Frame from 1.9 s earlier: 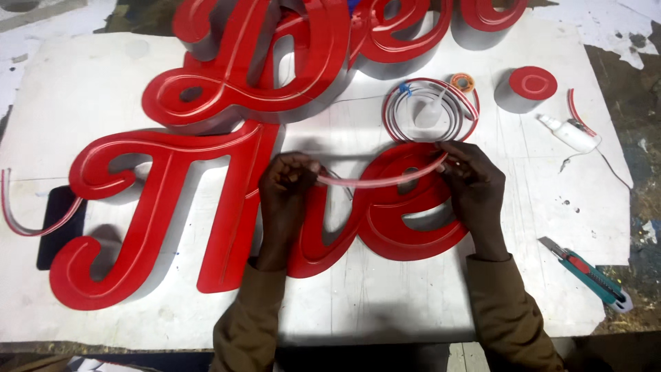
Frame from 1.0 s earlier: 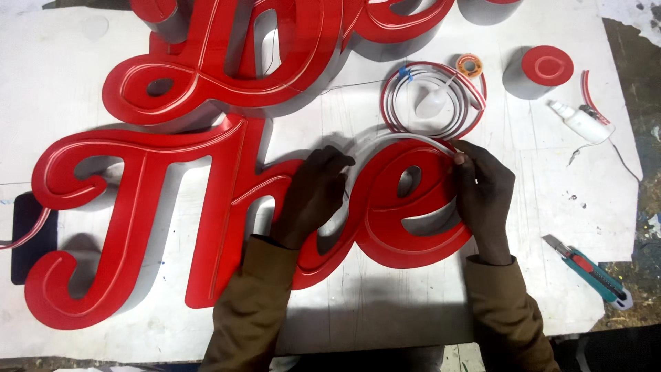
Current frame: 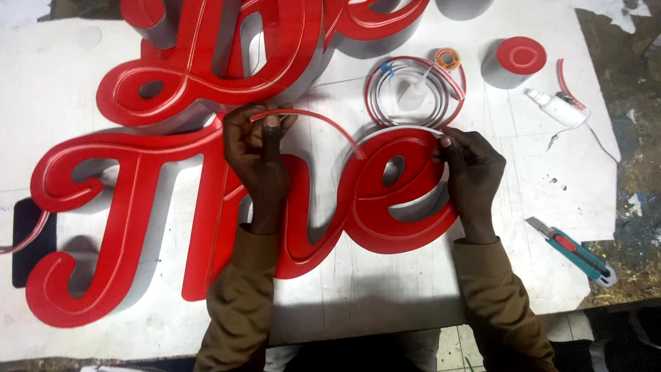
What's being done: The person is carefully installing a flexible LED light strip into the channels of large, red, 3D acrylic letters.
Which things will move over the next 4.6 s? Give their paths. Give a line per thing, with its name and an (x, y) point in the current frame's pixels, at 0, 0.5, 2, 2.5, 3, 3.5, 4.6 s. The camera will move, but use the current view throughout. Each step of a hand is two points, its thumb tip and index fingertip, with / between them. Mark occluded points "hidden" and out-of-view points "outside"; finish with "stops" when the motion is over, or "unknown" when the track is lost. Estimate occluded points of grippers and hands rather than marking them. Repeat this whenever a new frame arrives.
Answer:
short flexible LED strip: (356, 148) (342, 122) (324, 130) (307, 115) (308, 116) (307, 129) (303, 105)
round red acrylic dot piece: (516, 60) (516, 60) (373, 169) (335, 169) (336, 141) (334, 139) (326, 124)
left hand: (269, 116)/(259, 111) (339, 153)/(339, 121) (314, 142)/(310, 119) (293, 133)/(302, 128) (315, 130)/(312, 122) (321, 136)/(314, 124) (315, 153)/(299, 113)
right hand: (443, 138)/(443, 130) (373, 176)/(374, 143) (357, 202)/(361, 142) (326, 202)/(325, 141) (319, 169)/(327, 109) (322, 166)/(328, 107) (332, 153)/(319, 106)

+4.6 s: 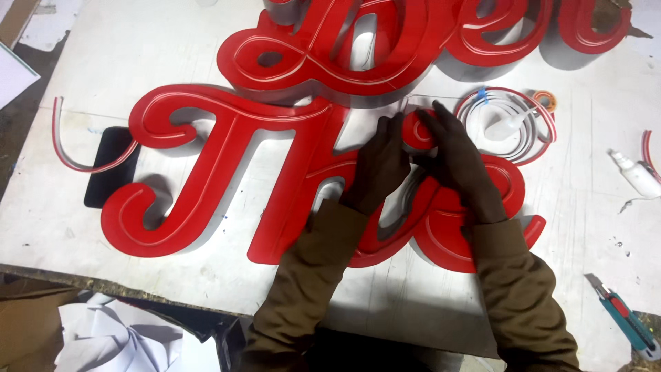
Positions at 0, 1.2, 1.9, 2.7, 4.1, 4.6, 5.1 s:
short flexible LED strip: (402, 109) (382, 151) stops
long flexible red LED strip: (81, 168) (81, 168) (71, 171) (202, 233) (225, 249) (223, 246) (231, 247)
left hand: (401, 156)/(401, 115) (320, 176)/(319, 159) (114, 146)/(123, 144) (263, 216)/(280, 204) (282, 202)/(285, 175) (273, 191)/(277, 170) (283, 187)/(284, 169)
right hand: (415, 160)/(418, 113) (418, 142)/(418, 118) (418, 143)/(415, 121) (320, 191)/(309, 185) (346, 176)/(342, 160) (292, 134)/(294, 133) (301, 135)/(295, 135)

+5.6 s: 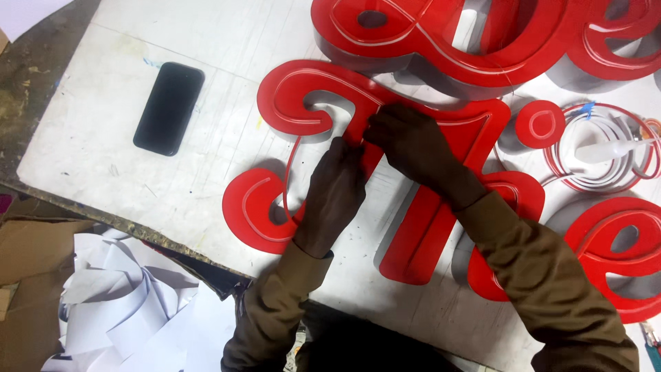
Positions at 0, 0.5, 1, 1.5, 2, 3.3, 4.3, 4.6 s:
long flexible red LED strip: (296, 221) (309, 223) (311, 216) (306, 218) (301, 233) (302, 230) (309, 223) (309, 225)
left hand: (359, 165)/(362, 152) (302, 233)/(304, 227) (321, 236)/(322, 226) (319, 217)/(321, 218) (223, 250)/(220, 268) (252, 223)/(251, 183) (254, 196)/(268, 183) (261, 195)/(265, 184)
right hand: (387, 138)/(368, 134) (385, 132)/(366, 133) (386, 136)/(369, 133) (354, 165)/(343, 158) (353, 208)/(333, 207) (351, 207)/(331, 206) (348, 211)/(327, 207) (347, 209)/(325, 206)

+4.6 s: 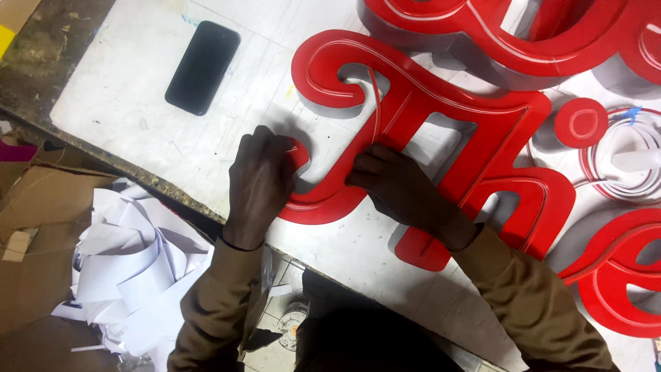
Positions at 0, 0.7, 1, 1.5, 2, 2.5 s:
long flexible red LED strip: (328, 198) (328, 196) (330, 195) (326, 204) (316, 205) (319, 204)
left hand: (285, 162)/(290, 151) (291, 167)/(287, 153) (306, 167)/(291, 148) (271, 194)/(285, 160) (266, 194)/(283, 160) (284, 206)/(287, 168)
right hand: (368, 188)/(347, 182) (372, 181)/(356, 178) (386, 150)/(375, 146) (361, 193)/(343, 188) (337, 212)/(316, 212) (340, 211)/(318, 210)

